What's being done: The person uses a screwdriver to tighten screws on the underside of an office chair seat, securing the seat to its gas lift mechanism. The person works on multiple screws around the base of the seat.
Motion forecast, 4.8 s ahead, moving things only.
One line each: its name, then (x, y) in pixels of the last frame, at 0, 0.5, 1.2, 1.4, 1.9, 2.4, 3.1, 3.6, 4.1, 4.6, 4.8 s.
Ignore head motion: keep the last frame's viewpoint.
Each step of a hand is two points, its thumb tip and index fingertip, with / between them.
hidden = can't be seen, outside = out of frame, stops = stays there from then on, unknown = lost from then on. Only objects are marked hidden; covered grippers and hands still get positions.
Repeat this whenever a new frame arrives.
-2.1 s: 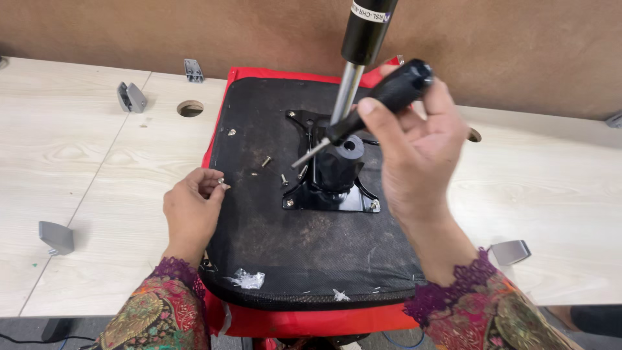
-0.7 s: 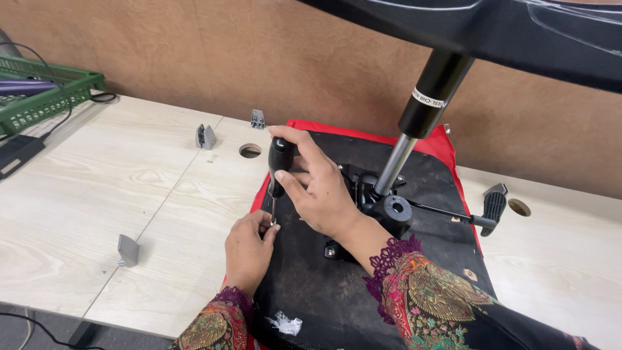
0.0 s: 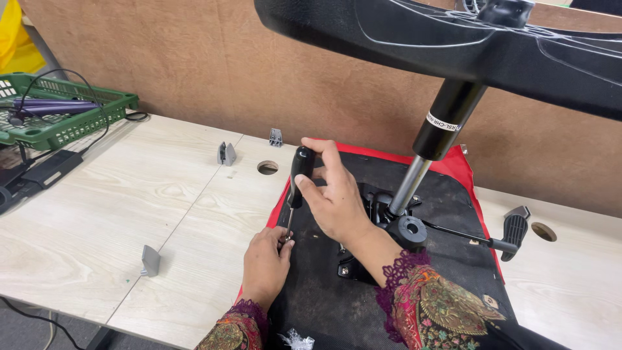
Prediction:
right hand: (299, 177)/(305, 142) (298, 182)/(299, 143) (296, 179)/(296, 144) (286, 182)/(297, 153) (293, 177)/(302, 150) (293, 172)/(298, 149) (288, 175)/(297, 153) (298, 173)/(305, 150) (295, 173)/(299, 153) (292, 177)/(294, 155) (287, 178)/(303, 158)

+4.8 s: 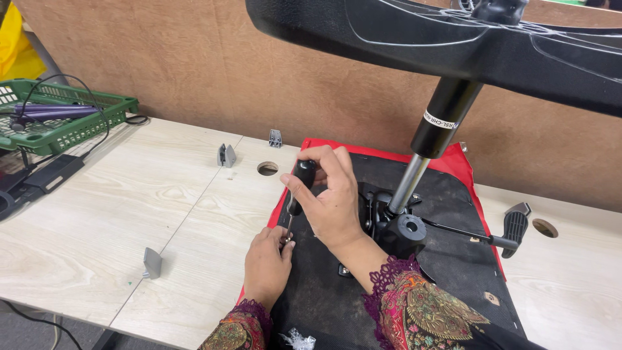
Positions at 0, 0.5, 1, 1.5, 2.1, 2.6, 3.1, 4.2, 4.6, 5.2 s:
right hand: (284, 178)/(299, 158) (294, 176)/(305, 161) (282, 183)/(290, 159) (292, 172)/(290, 156) (297, 178)/(290, 154) (299, 180)/(291, 160) (283, 183)/(289, 158) (283, 182)/(299, 163) (290, 178)/(297, 154) (280, 183)/(288, 162)

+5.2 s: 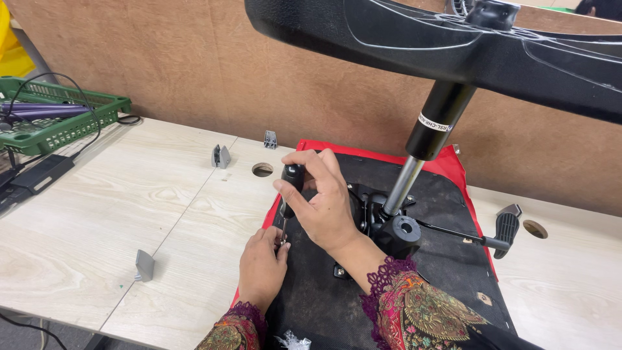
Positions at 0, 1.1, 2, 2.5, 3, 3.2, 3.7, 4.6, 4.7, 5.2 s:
right hand: (277, 185)/(285, 164) (283, 185)/(289, 161) (295, 177)/(292, 162) (294, 177)/(286, 160) (287, 178)/(294, 163) (291, 171)/(288, 158) (289, 174)/(283, 157) (282, 185)/(292, 168) (284, 191)/(288, 161) (286, 178)/(296, 163)

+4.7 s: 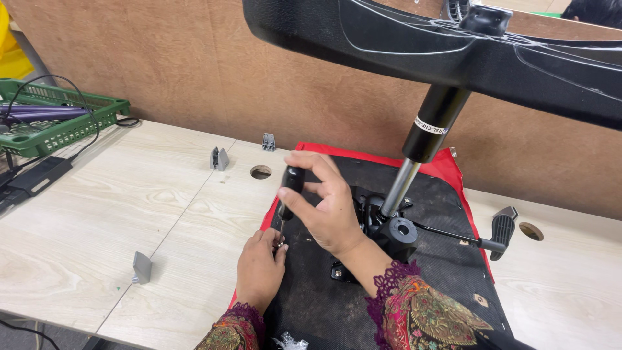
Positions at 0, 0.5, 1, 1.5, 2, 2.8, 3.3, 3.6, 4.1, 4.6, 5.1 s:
right hand: (283, 193)/(287, 164) (285, 181)/(294, 166) (285, 181)/(292, 165) (285, 185)/(292, 165) (275, 190)/(289, 172) (293, 186)/(284, 168) (278, 188)/(288, 172) (282, 183)/(279, 169) (282, 180)/(278, 166) (284, 190)/(276, 167) (274, 194)/(287, 169)

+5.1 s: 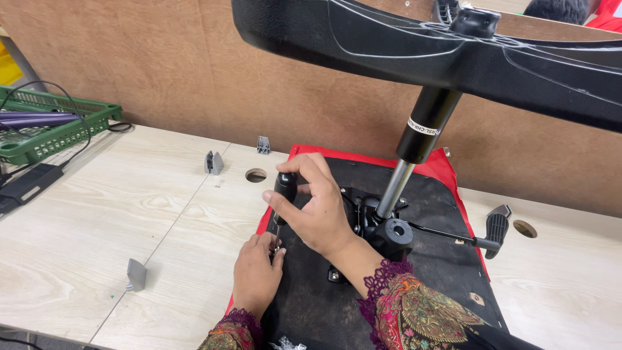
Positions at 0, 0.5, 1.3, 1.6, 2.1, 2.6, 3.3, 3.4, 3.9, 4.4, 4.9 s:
right hand: (268, 197)/(280, 171) (267, 192)/(278, 173) (270, 186)/(264, 165) (271, 187)/(273, 167) (283, 180)/(278, 162) (281, 191)/(278, 167) (279, 196)/(274, 169) (276, 197)/(270, 168) (276, 199)/(278, 170) (273, 195)/(284, 175) (269, 195)/(282, 178)

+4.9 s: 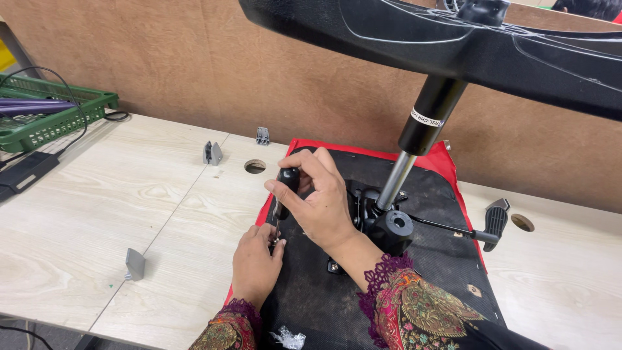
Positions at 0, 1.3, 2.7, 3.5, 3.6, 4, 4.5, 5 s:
right hand: (269, 186)/(282, 169) (271, 186)/(282, 170) (272, 188)/(279, 165) (280, 179)/(278, 159) (278, 182)/(279, 164) (288, 185)/(278, 163) (275, 189)/(277, 165) (272, 188)/(286, 171)

